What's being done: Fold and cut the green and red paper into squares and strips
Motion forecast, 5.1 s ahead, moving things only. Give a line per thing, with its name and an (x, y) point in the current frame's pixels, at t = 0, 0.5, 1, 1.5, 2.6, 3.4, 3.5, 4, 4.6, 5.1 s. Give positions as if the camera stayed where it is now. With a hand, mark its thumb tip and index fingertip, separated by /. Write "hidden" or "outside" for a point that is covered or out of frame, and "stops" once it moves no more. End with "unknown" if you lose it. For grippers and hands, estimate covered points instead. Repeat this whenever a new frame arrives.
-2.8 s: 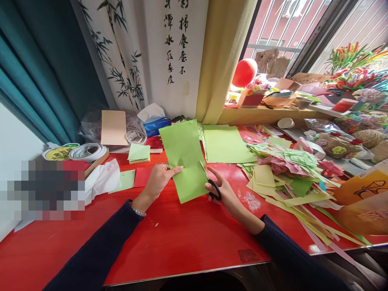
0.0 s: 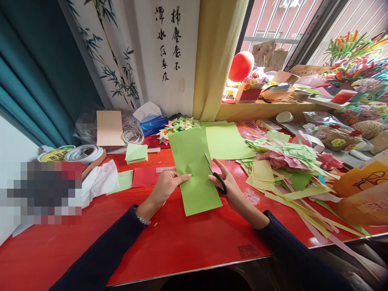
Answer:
trimmed green paper sheet: (195, 170) (198, 172) (199, 176) (200, 178) (205, 183) (209, 188) (209, 188) (212, 193) (194, 178) (173, 158)
black-handled scissors: (213, 174) (215, 173) (217, 171) (217, 170) (220, 170) (222, 168) (222, 168) (223, 166) (223, 165) (204, 179)
left hand: (192, 176)/(193, 179) (195, 178)/(196, 179) (197, 180)/(199, 180) (200, 183)/(201, 184) (204, 188)/(205, 187) (207, 192)/(209, 192) (207, 193)/(209, 192) (210, 195)/(211, 194) (194, 182)/(195, 182) (173, 164)/(174, 161)
right hand: (208, 174)/(213, 159) (209, 173)/(213, 159) (209, 173)/(215, 157) (211, 174)/(217, 156) (213, 172)/(220, 153) (215, 170)/(223, 152) (215, 170)/(223, 151) (217, 168)/(227, 150) (219, 166)/(222, 153) (206, 184)/(203, 172)

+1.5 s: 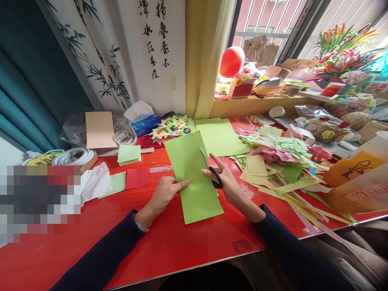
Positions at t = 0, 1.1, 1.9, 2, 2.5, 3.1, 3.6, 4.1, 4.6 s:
trimmed green paper sheet: (193, 176) (198, 182) (202, 187) (202, 187) (205, 191) (187, 177) (164, 157) (171, 159) (164, 156)
black-handled scissors: (210, 168) (212, 167) (214, 165) (214, 165) (215, 164) (215, 163) (198, 177) (200, 193) (200, 197)
left hand: (193, 182)/(194, 182) (196, 187)/(199, 186) (200, 190)/(202, 190) (200, 191)/(202, 191) (203, 194)/(204, 192) (186, 181)/(188, 181) (165, 164)/(166, 161) (171, 165)/(172, 163) (167, 163)/(161, 173)
right hand: (202, 172)/(209, 154) (204, 170)/(213, 151) (206, 168)/(215, 149) (207, 167)/(216, 149) (209, 166)/(219, 147) (211, 164)/(214, 151) (200, 183)/(196, 170) (198, 180)/(196, 185) (191, 171)/(193, 178)

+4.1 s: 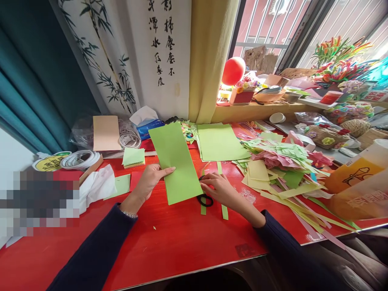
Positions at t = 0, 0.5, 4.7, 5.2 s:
black-handled scissors: (203, 196) (203, 183) stops
left hand: (175, 168)/(176, 166) (172, 166)/(166, 176) unknown
right hand: (201, 184)/(198, 188) (195, 174)/(196, 181) unknown

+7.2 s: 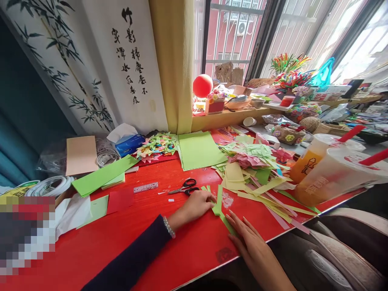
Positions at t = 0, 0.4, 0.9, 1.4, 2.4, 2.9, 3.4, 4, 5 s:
black-handled scissors: (184, 188) (184, 188) (183, 191) (182, 188) (188, 188) (147, 187) hidden hidden hidden
green paper strip: (219, 202) (226, 198) (250, 140) (244, 141) hidden hidden hidden hidden hidden
green paper strip: (223, 217) (220, 208) (239, 228) (239, 228) (280, 140) hidden hidden hidden hidden
large green paper sheet: (201, 151) (201, 151) (201, 151) (201, 151) (201, 151) (201, 151) (199, 150) (197, 146) (192, 147)
left hand: (216, 205)/(220, 205) (214, 204)/(220, 200) (191, 192)/(197, 190) (194, 196)/(199, 192) (195, 194)/(196, 187) (170, 181)/(169, 178) (150, 175)/(149, 174) (147, 178)/(147, 177) (148, 179)/(149, 174)
right hand: (232, 236)/(227, 215) (226, 219)/(220, 205) (270, 143)/(265, 134) (242, 150)/(245, 150) (280, 125)/(280, 124) (245, 138)/(246, 133) (205, 166)/(204, 166) (202, 159)/(205, 156) (192, 160)/(183, 157)

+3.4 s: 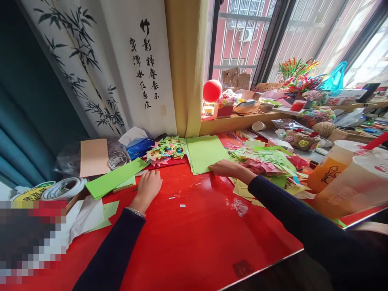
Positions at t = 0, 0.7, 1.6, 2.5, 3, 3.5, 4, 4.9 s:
large green paper sheet: (209, 154) (207, 150) (203, 151) (202, 232) (204, 234) (181, 230) (177, 238) (183, 217)
left hand: (161, 179)/(159, 177) (158, 181)/(157, 180) (158, 183)/(159, 178) (161, 213)/(166, 202) (170, 211)/(168, 209) (151, 213)/(141, 224) outside/(152, 264) (171, 217)/(168, 226)
right hand: (215, 170)/(214, 170) (213, 163)/(215, 160) (206, 165)/(196, 161) unknown

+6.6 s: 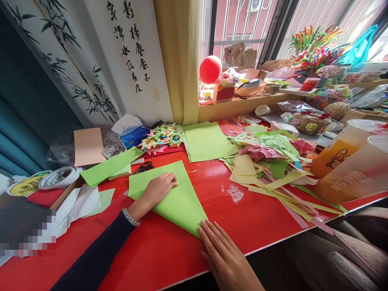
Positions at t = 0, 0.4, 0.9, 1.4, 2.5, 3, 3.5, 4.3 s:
left hand: (178, 183)/(174, 184) (178, 183)/(173, 184) (178, 184)/(173, 184) (178, 184)/(173, 184) (178, 183)/(174, 184) (178, 183)/(173, 184) (178, 183)/(174, 184) (201, 250)/(207, 238)
right hand: (208, 249)/(197, 230) (202, 262)/(196, 242) (200, 269)/(194, 247) (199, 268)/(194, 246) (206, 276)/(199, 252) (206, 276)/(200, 251) (205, 276)/(202, 249) (205, 274)/(202, 247)

